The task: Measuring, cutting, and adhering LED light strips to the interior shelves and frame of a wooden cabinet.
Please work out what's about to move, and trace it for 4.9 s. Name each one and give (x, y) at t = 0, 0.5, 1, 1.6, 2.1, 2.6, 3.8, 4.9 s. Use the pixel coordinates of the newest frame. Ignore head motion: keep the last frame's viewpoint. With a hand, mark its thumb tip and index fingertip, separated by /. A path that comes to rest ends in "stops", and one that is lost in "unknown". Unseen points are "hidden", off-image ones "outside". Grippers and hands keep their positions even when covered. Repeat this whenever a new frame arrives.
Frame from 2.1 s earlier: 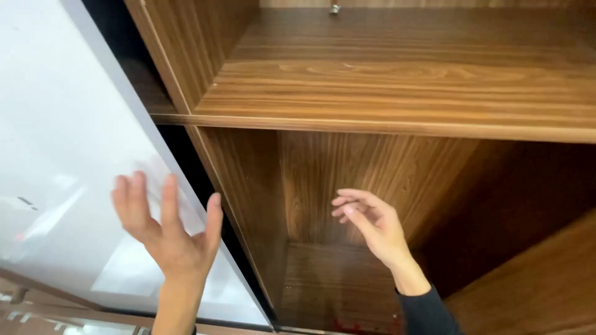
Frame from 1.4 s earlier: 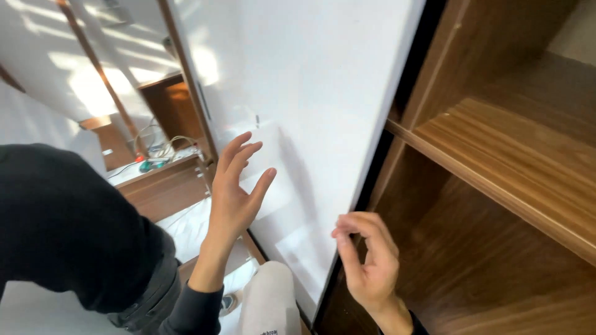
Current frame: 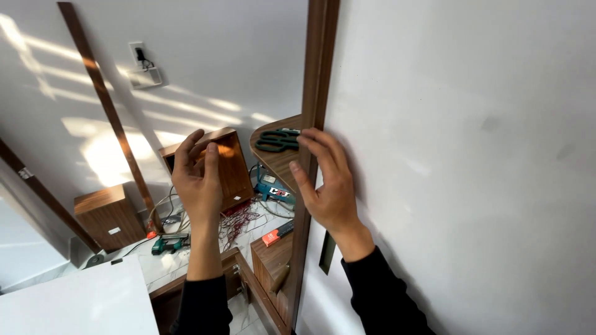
left hand: (215, 146)/(200, 134) outside outside (67, 122)/(68, 122) (175, 123)/(176, 122) (154, 88)/(157, 85) (263, 64)/(270, 63) unknown
right hand: (293, 163)/(299, 138) (316, 142)/(320, 124) (204, 116)/(205, 110) (235, 118)/(233, 116) (249, 122)/(247, 119) unknown

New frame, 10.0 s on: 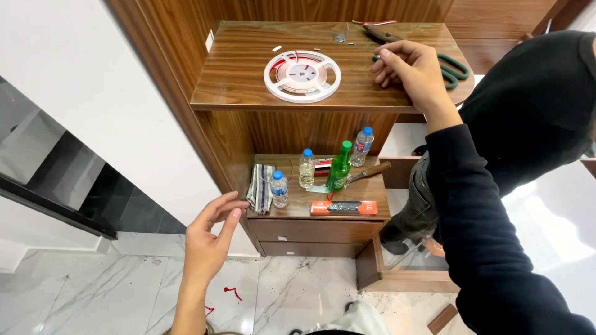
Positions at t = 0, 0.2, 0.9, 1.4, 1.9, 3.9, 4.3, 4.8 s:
left hand: (237, 213)/(238, 196) (262, 206)/(264, 192) (300, 124)/(293, 105) (303, 106)/(291, 86) (286, 73)/(271, 46) (430, 134)/(425, 93) (492, 141)/(487, 125) (465, 145)/(461, 137)
right hand: (380, 53)/(374, 55) (379, 56)/(373, 57) (375, 59)/(366, 58) (439, 25)/(430, 14) (361, 62)/(358, 43) outside outside outside

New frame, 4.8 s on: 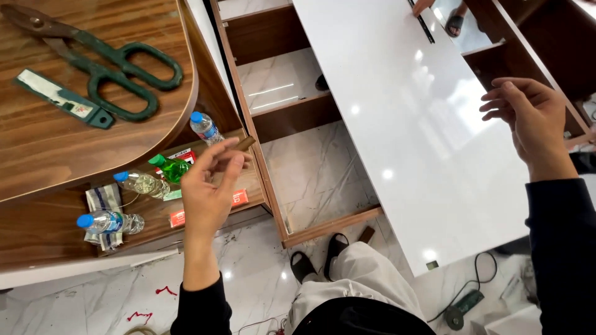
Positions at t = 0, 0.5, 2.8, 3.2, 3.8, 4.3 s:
left hand: (241, 158)/(239, 142) (292, 119)/(292, 98) (525, 211)/(499, 202) (564, 183)/(538, 174) (567, 188)/(536, 176) (571, 197)/(537, 185)
right hand: (503, 82)/(492, 86) (592, 44)/(577, 51) unknown

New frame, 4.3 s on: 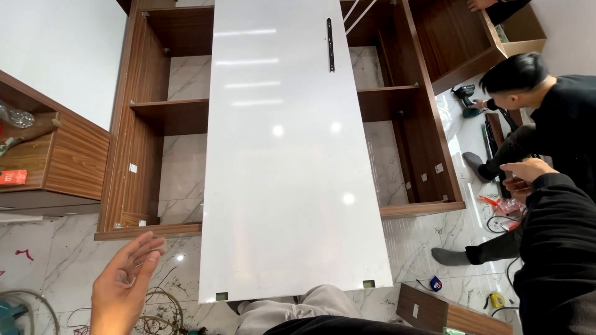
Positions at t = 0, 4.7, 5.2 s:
left hand: (154, 255)/(151, 234) outside outside

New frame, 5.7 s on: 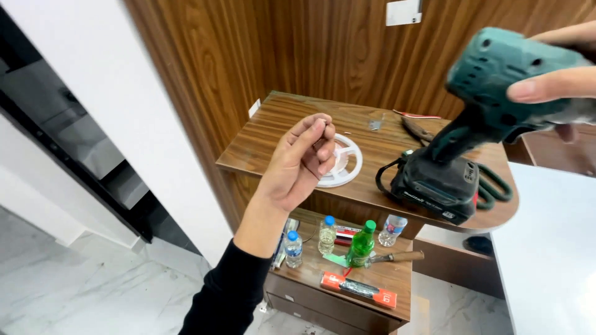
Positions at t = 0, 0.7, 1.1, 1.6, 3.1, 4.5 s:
teal and black cordless drill: (473, 128) (418, 127) (423, 131) (452, 153) (479, 320) (468, 157)
small metal screw: (327, 124) (325, 146) (316, 140) (321, 149) (378, 143) (355, 124)
left hand: (320, 125)/(328, 121) (322, 150)/(326, 141) (312, 141)/(321, 142) (316, 152)/(323, 147) (376, 145)/(377, 142) (223, 203)/(223, 189)
right hand: (513, 91)/(499, 80) (433, 100)/(424, 69) (455, 156)/(496, 131) (421, 116)/(412, 170) (484, 334)/(445, 305) (506, 90)/(488, 96)

